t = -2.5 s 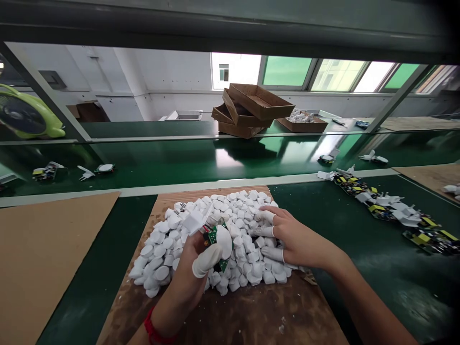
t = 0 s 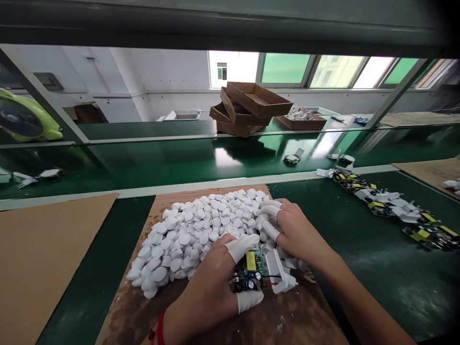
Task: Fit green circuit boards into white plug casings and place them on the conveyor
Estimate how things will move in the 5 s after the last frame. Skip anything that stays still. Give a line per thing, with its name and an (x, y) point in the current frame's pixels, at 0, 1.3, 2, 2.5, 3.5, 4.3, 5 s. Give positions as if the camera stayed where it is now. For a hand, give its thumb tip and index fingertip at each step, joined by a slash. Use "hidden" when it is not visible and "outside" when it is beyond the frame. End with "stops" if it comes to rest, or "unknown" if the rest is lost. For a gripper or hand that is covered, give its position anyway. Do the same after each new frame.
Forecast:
green circuit board with white plug: (252, 270) (248, 270) (249, 290) (250, 299) (252, 310) (251, 308) (248, 299)
small white pad: hidden (263, 256) (264, 279) (267, 291) (271, 302) (267, 292) (264, 283)
left hand: (258, 294)/(261, 243) (257, 303)/(247, 248) (262, 339)/(251, 245) outside/(244, 234) outside/(257, 232) outside/(253, 244) outside/(253, 241)
right hand: (269, 223)/(265, 226) (271, 275)/(259, 252) (278, 299)/(262, 270) (283, 318)/(252, 291) (297, 344)/(260, 323) (283, 328)/(251, 343) (285, 319)/(239, 291)

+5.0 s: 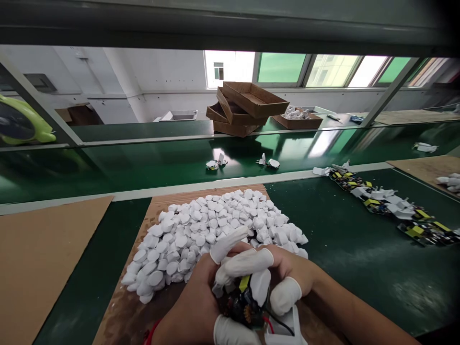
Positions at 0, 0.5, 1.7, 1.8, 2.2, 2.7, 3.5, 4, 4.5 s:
green circuit board with white plug: (244, 302) (245, 304) (238, 275) (239, 273) (242, 275) (242, 273) (237, 266) (236, 269) (263, 213)
small white pad: (260, 286) (259, 285) (247, 256) (247, 255) (253, 261) (250, 258) (244, 250) (244, 256) hidden
left hand: outside/(249, 242) outside/(243, 240) (255, 307)/(238, 239) (262, 307)/(246, 243) (259, 298)/(251, 246) (264, 302)/(249, 234) (259, 298)/(243, 241) (238, 285)/(236, 219) (233, 246)/(236, 228)
right hand: (281, 322)/(235, 294) (277, 327)/(248, 286) (258, 246)/(246, 245) (257, 244)/(251, 252) (245, 251)/(249, 266) (258, 244)/(240, 247) (252, 243)/(230, 240) (251, 278)/(228, 251) (271, 202)/(264, 193)

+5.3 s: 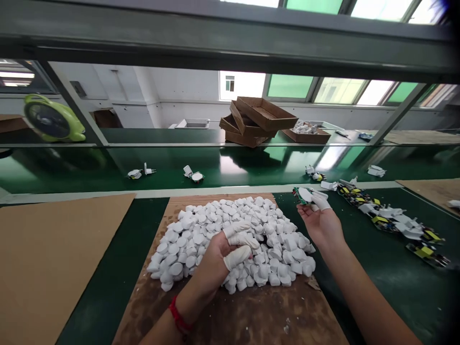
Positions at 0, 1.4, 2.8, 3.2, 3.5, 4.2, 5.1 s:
green circuit board with white plug: (304, 197) (236, 180) stops
green circuit board with white plug: hidden hidden (224, 226) (227, 227) (226, 226) (243, 241) (242, 243)
left hand: (255, 246)/(253, 223) (269, 272)/(263, 237) (215, 224)/(221, 210) (218, 220)/(231, 217) (219, 225)/(229, 217) (260, 257)/(248, 243) (260, 253)/(253, 224)
right hand: (308, 197)/(309, 194) (370, 220)/(385, 221) (262, 230)/(249, 226) (271, 234)/(262, 238) (282, 237)/(280, 244) (259, 251)/(251, 240) (258, 244)/(247, 239)

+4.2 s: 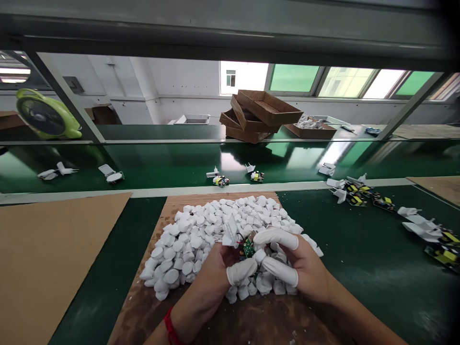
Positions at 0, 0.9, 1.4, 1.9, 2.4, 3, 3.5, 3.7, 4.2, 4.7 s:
green circuit board with white plug: (245, 248) (244, 251) (245, 252) (244, 253) (244, 252) (254, 258) (261, 270) (261, 269) (262, 272) (261, 273)
small white pad: (259, 256) (255, 251) (256, 253) (255, 253) (255, 250) (265, 261) (271, 275) stops
left hand: (264, 268)/(250, 250) (265, 264)/(256, 228) (266, 265)/(258, 227) (266, 263)/(266, 240) (267, 271)/(259, 231) (274, 290)/(254, 222) (276, 307)/(270, 246) (282, 312)/(275, 245) (287, 318)/(277, 242) (276, 317)/(265, 241)
right hand: (263, 259)/(254, 247) (262, 251)/(249, 245) (263, 250)/(249, 247) (263, 251)/(247, 247) (256, 250)/(251, 225) (267, 263)/(243, 227) (273, 281)/(237, 240) (269, 287)/(239, 251) (267, 282)/(238, 251) (272, 275)/(250, 270)

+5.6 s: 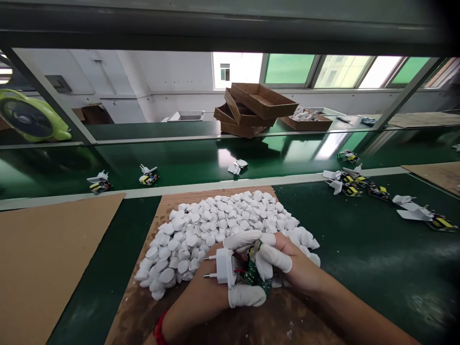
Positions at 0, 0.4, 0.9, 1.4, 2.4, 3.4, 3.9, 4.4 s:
green circuit board with white plug: (253, 266) (256, 268) (255, 268) (250, 270) (253, 269) (250, 269) (251, 274) (223, 250)
small white pad: (264, 265) (264, 263) (264, 266) (260, 266) (262, 269) (257, 268) (257, 274) (225, 248)
left hand: (272, 299)/(265, 234) (271, 302)/(267, 249) (277, 310)/(271, 240) (268, 296)/(266, 242) (273, 303)/(266, 241) (268, 293)/(260, 238) (267, 299)/(259, 235) (205, 253)/(221, 210)
right hand: (255, 255)/(269, 278) (255, 243)/(267, 272) (258, 261)/(265, 284) (263, 271)/(263, 281) (257, 271)/(241, 268) (265, 287)/(233, 252) (269, 291)/(231, 257) (256, 263)/(235, 247)

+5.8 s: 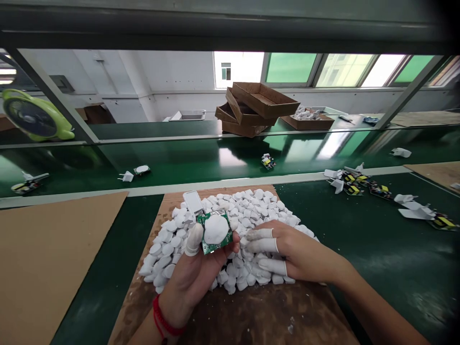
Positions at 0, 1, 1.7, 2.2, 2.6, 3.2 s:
green circuit board with white plug: (214, 231) (220, 234) (231, 238) (232, 243) (238, 251) (249, 259)
small white pad: (216, 228) (222, 231) (233, 236) (236, 243) hidden hidden
left hand: (215, 228)/(225, 214) (216, 221)/(232, 224) (227, 225)/(238, 233) (236, 234)/(241, 240) (244, 278)/(236, 239) (266, 295)/(254, 240)
right hand: (258, 262)/(250, 261) (262, 261)/(249, 259) (270, 268)/(265, 272) (267, 256)/(259, 262) (270, 240)/(258, 244) (280, 250)/(269, 230)

